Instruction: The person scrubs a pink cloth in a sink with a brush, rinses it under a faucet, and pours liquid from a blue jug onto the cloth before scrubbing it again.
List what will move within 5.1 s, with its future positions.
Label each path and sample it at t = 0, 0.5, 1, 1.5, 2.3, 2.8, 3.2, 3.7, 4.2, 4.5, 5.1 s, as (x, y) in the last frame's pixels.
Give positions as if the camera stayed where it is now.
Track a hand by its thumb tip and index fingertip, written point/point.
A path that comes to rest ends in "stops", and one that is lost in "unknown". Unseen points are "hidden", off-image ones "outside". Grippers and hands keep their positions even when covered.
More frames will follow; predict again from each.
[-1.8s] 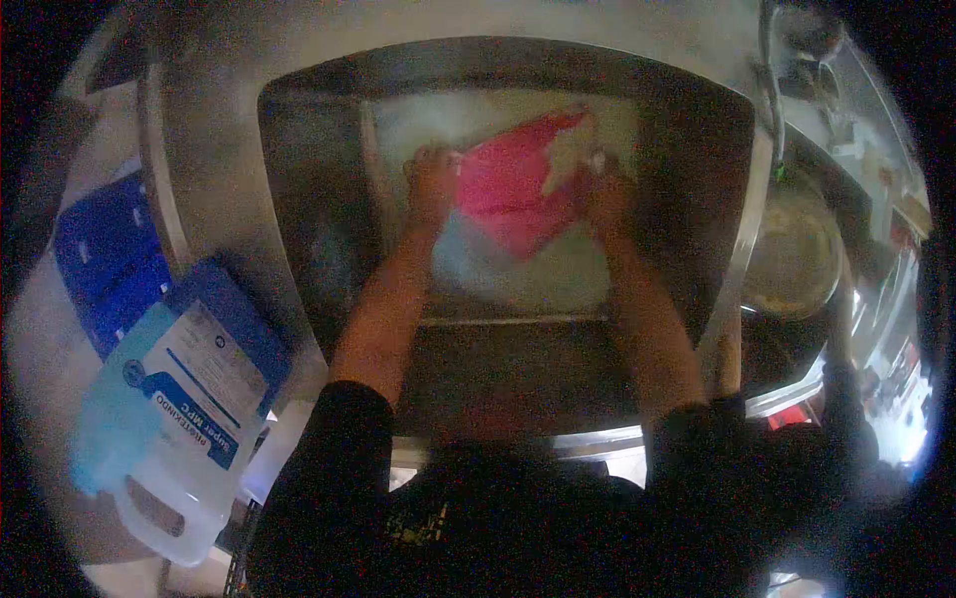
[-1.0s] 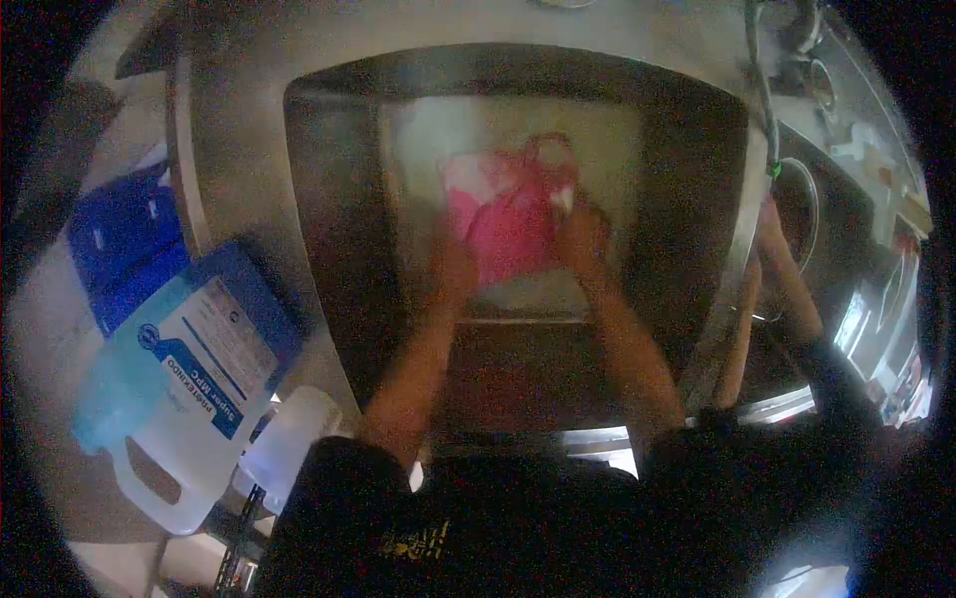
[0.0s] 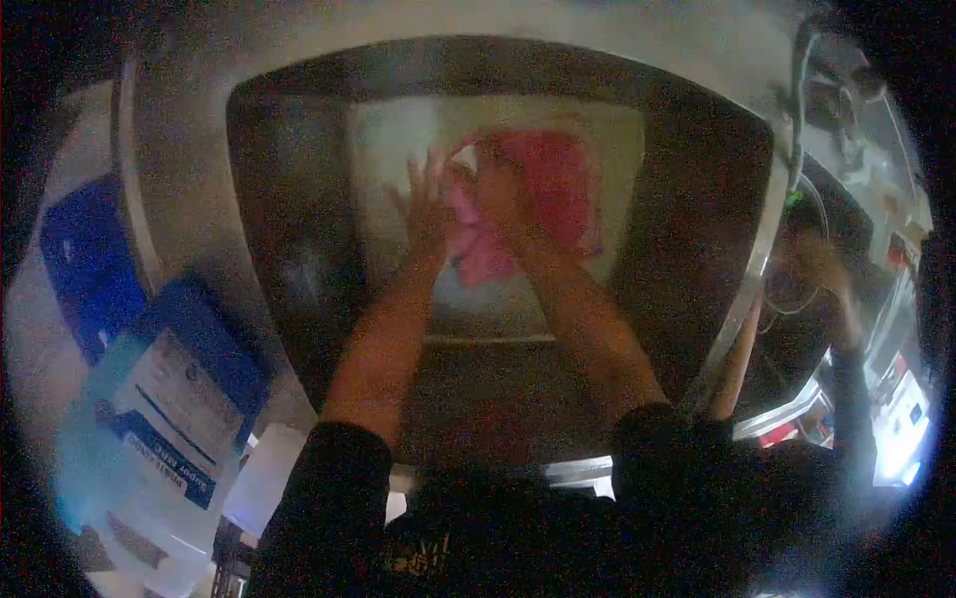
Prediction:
pink cloth: (535, 202) (524, 203) (510, 208) (517, 202) (500, 196) (491, 194) (484, 179) (492, 184) (485, 181) (494, 177) (513, 183)
white scrub brush with red bristles: (469, 160) (602, 136) (514, 141) (560, 252) (448, 277) (577, 185) (484, 184) (583, 150) (505, 202) (472, 176) (592, 128)
left hand: (480, 224)/(454, 158) (477, 232)/(455, 159) (474, 220)/(454, 160) (470, 182)/(444, 142) (407, 153)/(397, 153) (499, 241)/(463, 186) (467, 224)/(436, 175) (478, 233)/(437, 173) (480, 233)/(439, 172) (482, 232)/(444, 173) (478, 231)/(452, 172)
right hand: (486, 159)/(510, 138) (559, 136)/(583, 118) (514, 148)/(542, 126) (548, 250)/(574, 228) (445, 284)/(459, 271) (561, 185)/(583, 175) (483, 185)/(506, 160) (549, 155)/(566, 143) (527, 191)/(547, 181) (539, 166)/(556, 162) (568, 120)/(597, 117)

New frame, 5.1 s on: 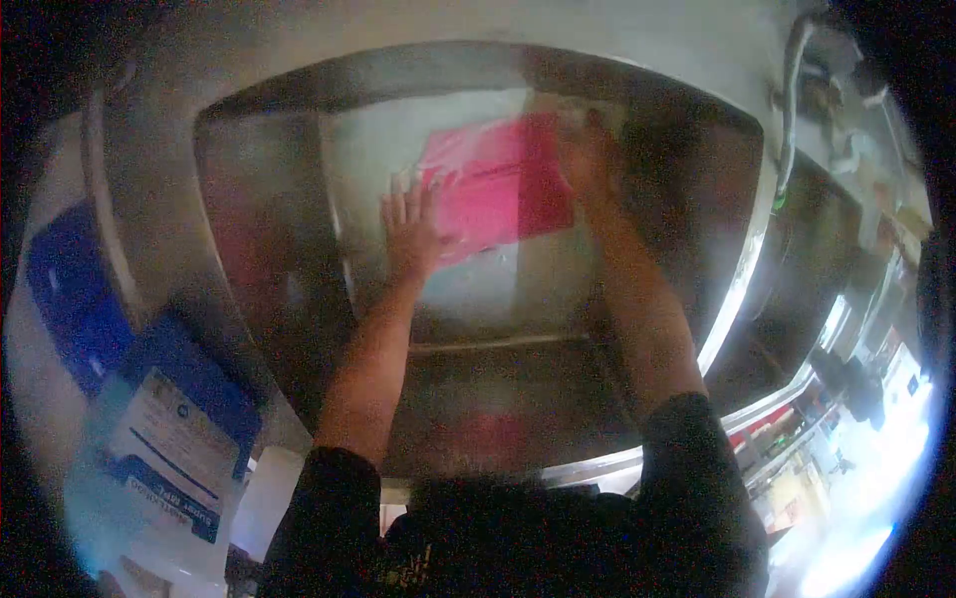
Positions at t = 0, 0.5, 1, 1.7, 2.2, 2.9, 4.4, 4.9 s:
pink cloth: (496, 184) (448, 154) (404, 166) (399, 192) (412, 202) (421, 203) outside (525, 548)
white scrub brush with red bristles: (575, 123) (435, 186) (423, 202) (384, 225) (380, 219) (368, 228) (558, 165) (558, 165)
left hand: (463, 235)/(433, 176) (404, 165)/(393, 129) (399, 197)/(354, 176) (400, 253)/(388, 255) (395, 257)/(389, 238) (410, 262)/(399, 245) (467, 589)/(468, 587) (391, 562)/(388, 505)
right hand: (550, 116)/(580, 111) (418, 192)/(447, 171) (401, 199)/(429, 193) (374, 246)/(372, 214) (373, 207)/(390, 175) (370, 176)/(399, 152) outside (644, 553)/(644, 527)

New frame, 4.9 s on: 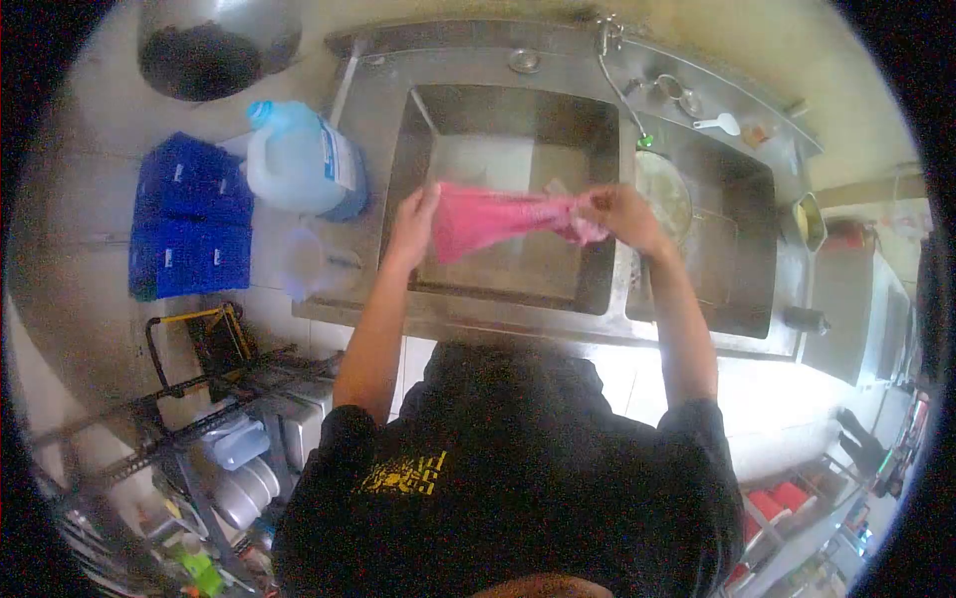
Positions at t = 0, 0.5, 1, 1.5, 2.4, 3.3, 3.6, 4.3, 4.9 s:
pink cloth: (505, 218) (503, 205) (502, 210) (507, 214) (501, 189) (493, 209) (500, 211) (496, 202) (508, 195)
white scrub brush with red bristles: (567, 206) (567, 206) (576, 221) (483, 214) (468, 238) (528, 173) (554, 169) (522, 195) (471, 233)
left hand: (433, 189)/(441, 190) (463, 188)/(452, 183) (472, 231)/(463, 233) (462, 258)/(458, 257) (458, 233)/(461, 229) (453, 252)/(449, 251) (449, 243)/(448, 244) (450, 233)/(449, 239) (450, 241)/(451, 246)
right hand: (578, 210)/(577, 210) (549, 184)/(556, 173) (561, 218)/(576, 212) (479, 203)/(482, 199) (473, 190)/(479, 177) (494, 170)/(509, 169) (512, 179)/(525, 179) (511, 176)/(526, 177) (498, 182)/(514, 177)

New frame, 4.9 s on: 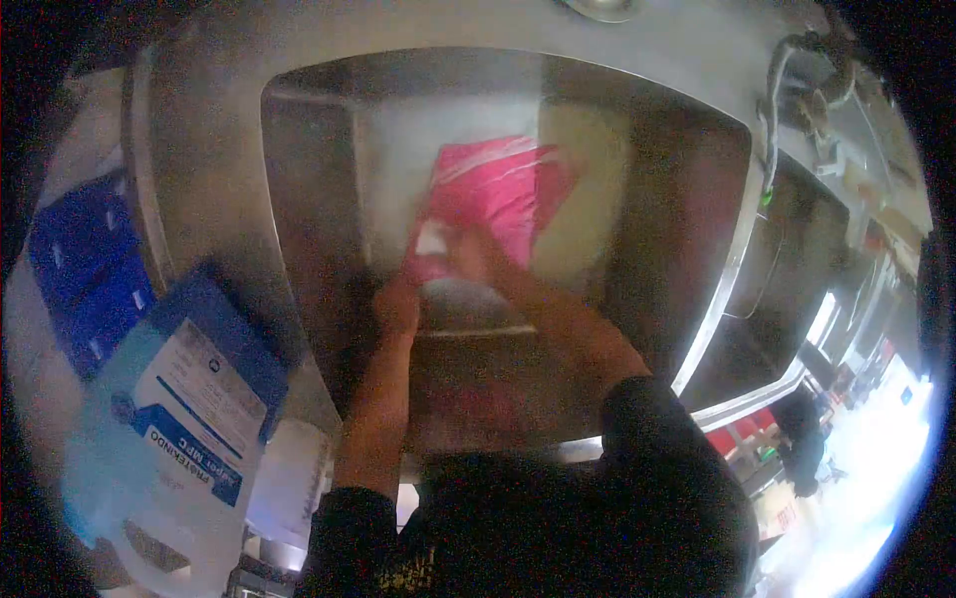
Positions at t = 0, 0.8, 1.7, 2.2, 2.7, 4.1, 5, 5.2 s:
pink cloth: (491, 199) (478, 210) (481, 196) (462, 186) (440, 176) (438, 189) outside outside
white scrub brush with red bristles: (433, 239) (505, 202) (442, 238) (504, 151) (516, 120) (416, 200) (582, 422) (582, 422)
left hand: (411, 282)/(412, 281) (414, 286)/(408, 285) (417, 265)/(413, 260) (404, 262)/(406, 259) (414, 264)/(412, 255) (411, 297)/(411, 286) outside unknown
right hand: (476, 188)/(503, 172) (502, 182)/(527, 152) (446, 228)/(463, 194) (489, 165)/(511, 152) (466, 180)/(488, 149) (416, 211)/(430, 184) (569, 378)/(573, 318) (561, 493)/(584, 417)

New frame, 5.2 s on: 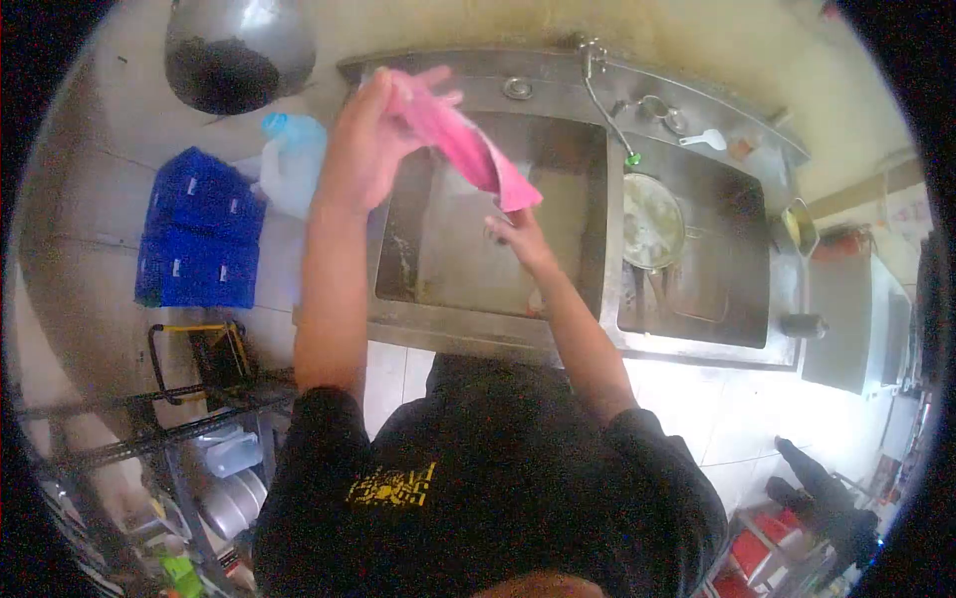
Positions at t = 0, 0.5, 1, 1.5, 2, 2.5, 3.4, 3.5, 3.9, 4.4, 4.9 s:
pink cloth: (462, 142) (478, 196) (495, 218) (524, 209) (485, 210) (497, 203) (490, 227) (489, 224) (475, 219) (482, 212) (481, 206)
white scrub brush with red bristles: (536, 302) (536, 302) (536, 302) (536, 302) (536, 302) (526, 275) (514, 240) (503, 211) (474, 188) (486, 248) (510, 287)
left hand: (375, 73)/(414, 91) (402, 116)/(419, 123) (416, 200)/(420, 205) (500, 177)/(503, 168) (481, 182)/(489, 197) (479, 168)/(476, 174) (429, 248)/(434, 257) (436, 250)/(437, 261) (429, 259)/(435, 267) (434, 235)/(439, 237) (430, 228)/(437, 228)
right hand: (493, 211)/(506, 185) (569, 236)/(561, 240) (557, 190)/(550, 188) (526, 180)/(520, 161) (490, 193)/(491, 191) (514, 249)/(521, 241) (510, 240)/(519, 229) (496, 217)/(508, 205) (477, 201)/(485, 191) (485, 247)/(483, 225) (495, 228)/(494, 219)

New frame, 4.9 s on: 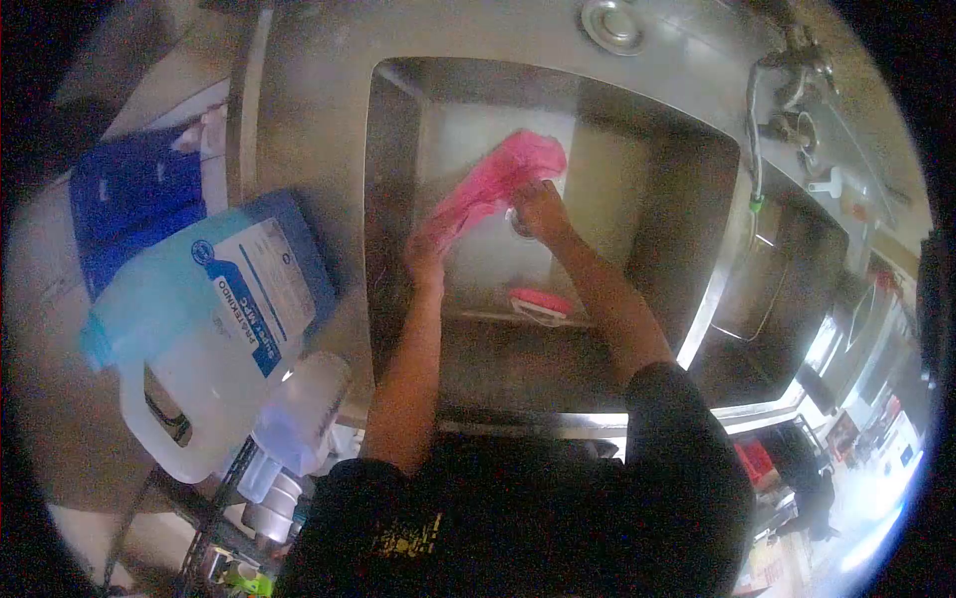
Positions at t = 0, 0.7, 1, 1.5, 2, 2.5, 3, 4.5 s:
pink cloth: (497, 181) (494, 210) (490, 220) (492, 195) (495, 194) (496, 193) (500, 183) (504, 177)
white scrub brush with red bristles: (539, 305) (539, 305) (539, 305) (528, 300) (578, 261) (534, 242) (554, 145) (545, 160)
left hand: (423, 229)/(432, 218) (434, 239)/(433, 229) (427, 242)/(436, 230) (435, 244)/(431, 241) (436, 243)/(434, 241) (438, 251)/(434, 250) (440, 260)/(437, 246) (432, 233)/(433, 230)
right hand: (519, 215)/(516, 200) (511, 208)/(511, 190) (494, 157)/(492, 148) (522, 314)/(525, 290) (564, 280)/(572, 258) (531, 264)/(543, 252) (510, 177)/(530, 163) (537, 188)/(550, 179)

